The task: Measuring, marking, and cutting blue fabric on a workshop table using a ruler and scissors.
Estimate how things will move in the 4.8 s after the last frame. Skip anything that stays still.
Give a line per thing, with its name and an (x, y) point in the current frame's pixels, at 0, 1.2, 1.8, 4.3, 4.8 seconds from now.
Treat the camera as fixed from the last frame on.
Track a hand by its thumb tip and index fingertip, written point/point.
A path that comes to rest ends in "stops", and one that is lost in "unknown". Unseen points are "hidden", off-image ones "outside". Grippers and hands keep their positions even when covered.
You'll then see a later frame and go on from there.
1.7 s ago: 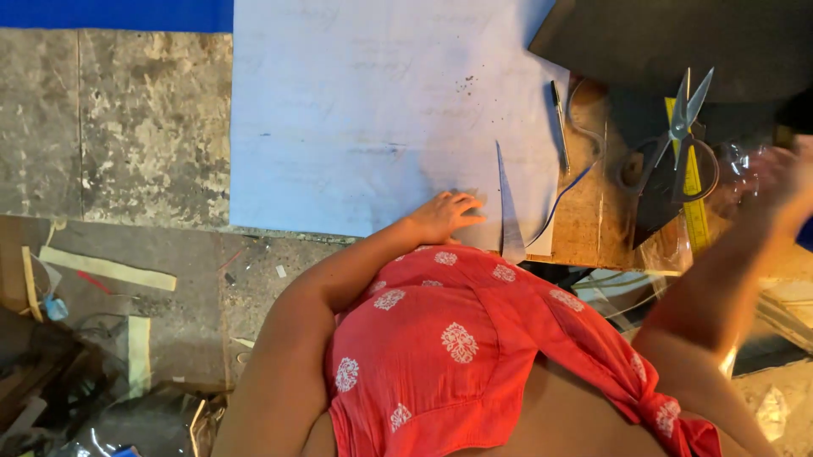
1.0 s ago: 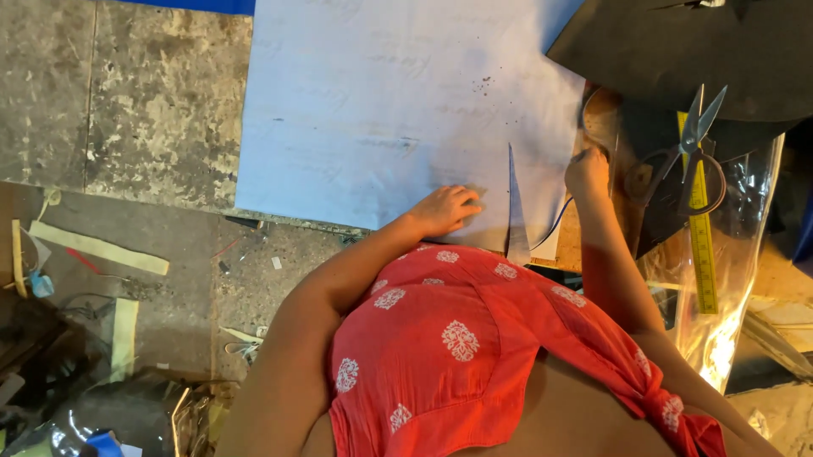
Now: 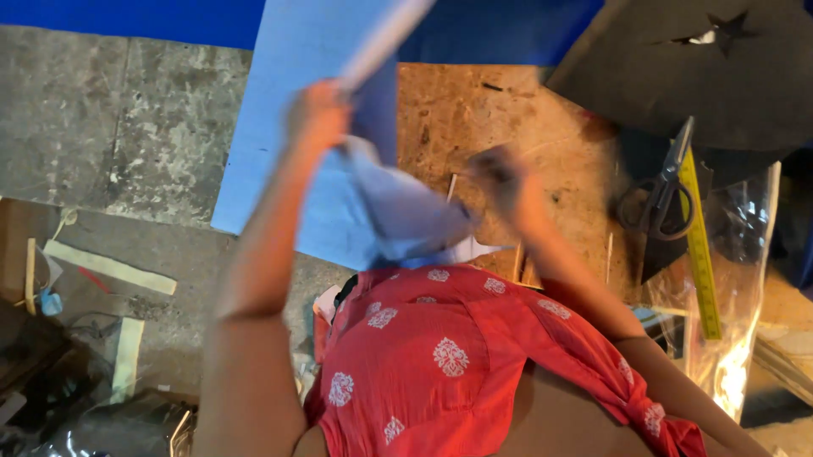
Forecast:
large light blue fabric sheet: (333, 133) (245, 140) (172, 207) (416, 117) (379, 106)
black pen: hidden (344, 62) (231, 221) hidden (616, 275)
left hand: (347, 100)/(344, 97) (224, 263)/(258, 242) (271, 265)/(253, 264) (99, 89)/(91, 87) (120, 157)/(105, 137)
right hand: (468, 173)/(474, 167) (341, 107)/(346, 103) (259, 267)/(251, 254) unknown

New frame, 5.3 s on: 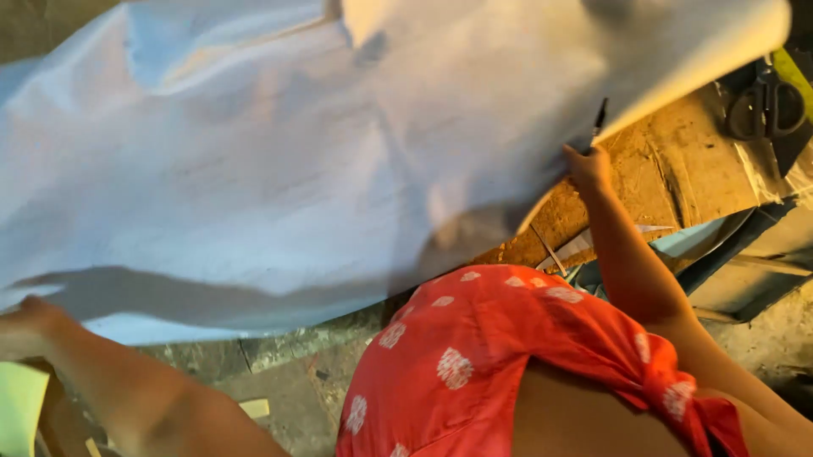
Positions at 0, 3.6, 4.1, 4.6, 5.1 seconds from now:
large light blue fabric sheet: (343, 165) (423, 169) (372, 207) (325, 222) (311, 230)
black pen: (597, 128) (595, 147) (484, 219) (494, 215) (418, 214)
long yellow ruler: (790, 74) (448, 169) (408, 198) (408, 198) (403, 226)
right hand: (565, 146)/(571, 150) (597, 168)/(596, 141) (479, 235)/(481, 211) (493, 230)/(500, 216) (419, 229)/(426, 218)

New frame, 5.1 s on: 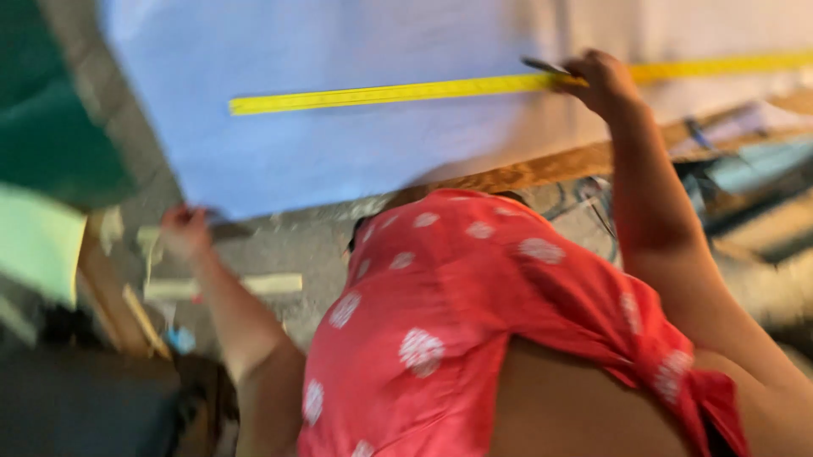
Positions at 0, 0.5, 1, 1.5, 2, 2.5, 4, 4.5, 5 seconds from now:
black pen: (554, 69) (507, 120) (490, 127) (745, 132) (687, 121) (667, 116) (732, 17) outside outside
long yellow ruler: (533, 81) (454, 135) (458, 135) (475, 140) (475, 131) (476, 132) (468, 22) (452, 37) (458, 31)
left hand: (204, 197)/(189, 197) (196, 198)/(191, 181) (205, 184)/(192, 172) (199, 189)/(166, 187) (195, 195)/(165, 195) (195, 194)/(168, 194) (161, 82)/(135, 69) (153, 92)/(127, 88) (157, 88)/(132, 85)
right hand: (552, 87)/(561, 76) (506, 129)/(506, 112) (495, 138)/(492, 120) (740, 102)/(689, 114) (647, 97)/(639, 104) (629, 97)/(629, 110) outside outside outside

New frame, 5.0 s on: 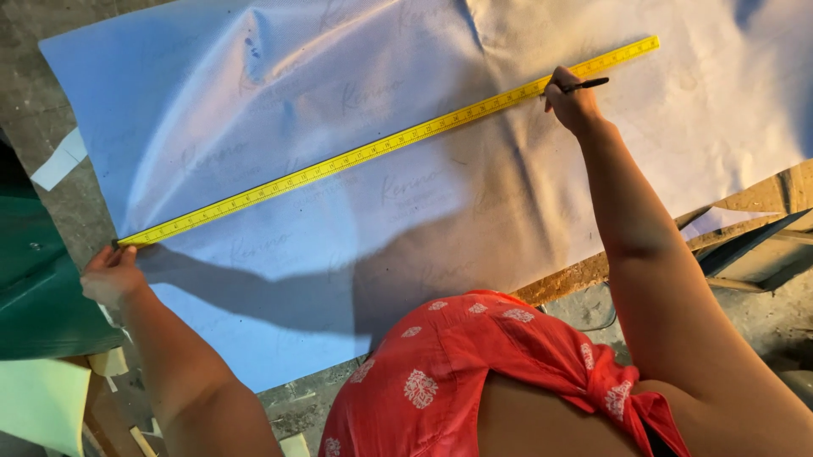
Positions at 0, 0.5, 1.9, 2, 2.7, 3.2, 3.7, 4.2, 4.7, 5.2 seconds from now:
black pen: (575, 86) (452, 173) (588, 363) (589, 361) (590, 358) (585, 346) (585, 346) (609, 285) (537, 144) (552, 151)
long yellow ruler: (399, 140) (417, 154) (557, 304) (560, 304) (560, 303) (555, 297) (556, 299) (555, 302) (543, 279) (542, 278)
left hand: (130, 242)/(107, 244) (128, 215)/(99, 224) (524, 236)/(522, 205) (526, 236)/(522, 203) (525, 234)/(521, 199) (523, 237)/(522, 203) (526, 240)/(522, 205) (527, 242)/(519, 207) stops
right hand: (552, 92)/(552, 97) (449, 157)/(437, 147) (561, 326)/(572, 334) (562, 325)/(572, 331) (562, 324)/(572, 330) (557, 312)/(567, 320) (556, 313)/(567, 320) (588, 253)/(601, 246) (509, 151)/(507, 159) (526, 153)/(525, 154)

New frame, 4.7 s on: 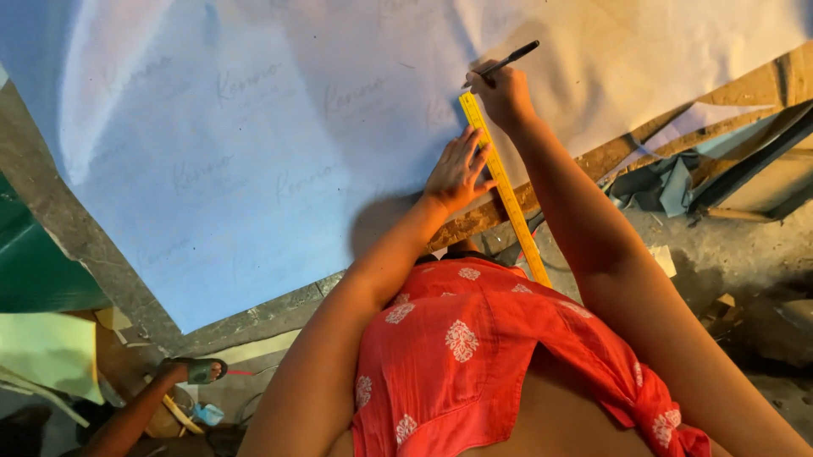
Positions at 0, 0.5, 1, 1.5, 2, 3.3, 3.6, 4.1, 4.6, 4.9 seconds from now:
black pen: (503, 63) (521, 71) (519, 72) (494, 69) (576, 265) (545, 282) (545, 281) (588, 230) (485, 9) (479, 7)
long yellow ruler: (516, 216) (515, 215) (516, 216) (514, 211) (488, 155) (484, 155) (483, 151) (471, 128) (463, 111) (459, 104)
left hand: (498, 181)/(490, 143) (497, 180)/(488, 143) (496, 180)/(489, 146) (494, 178)/(487, 144) (457, 86)/(435, 38) (472, 124)/(448, 70) (472, 123)/(450, 70) (473, 130)/(450, 75) stops
right hand: (472, 75)/(472, 84) (492, 75)/(491, 78) (491, 75)/(487, 79) (466, 80)/(466, 86) (562, 244)/(567, 246) (526, 260)/(539, 267) (537, 256)/(544, 266) (577, 187)/(575, 185) (451, 12)/(451, 11) (447, 11)/(449, 10)

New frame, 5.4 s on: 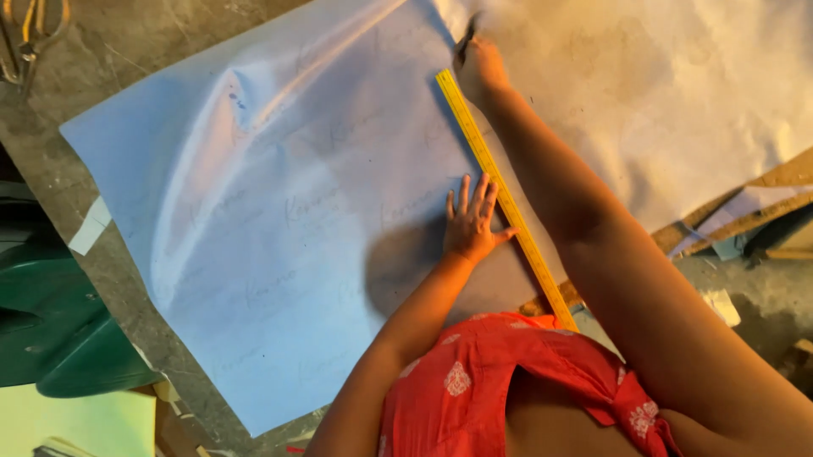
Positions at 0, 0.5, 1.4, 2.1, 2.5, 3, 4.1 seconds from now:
black pen: (466, 41) (616, 372) hidden (531, 67) (679, 314) (577, 347) (409, 352)
long yellow ruler: (508, 206) (525, 224) (565, 211) (546, 186) (557, 205) (446, 308) outside
left hand: (519, 230)/(494, 182) (522, 225)/(502, 177) (561, 196)/(538, 147) (553, 197)/(530, 149) (561, 209)/(534, 160) (399, 305)/(376, 296) (356, 431)/(366, 435)
right hand: (458, 50)/(465, 65) (601, 340)/(611, 343) (685, 302)/(664, 300) (515, 65)/(531, 84) (651, 296)/(648, 296) (560, 347)/(559, 345) (388, 349)/(382, 351)

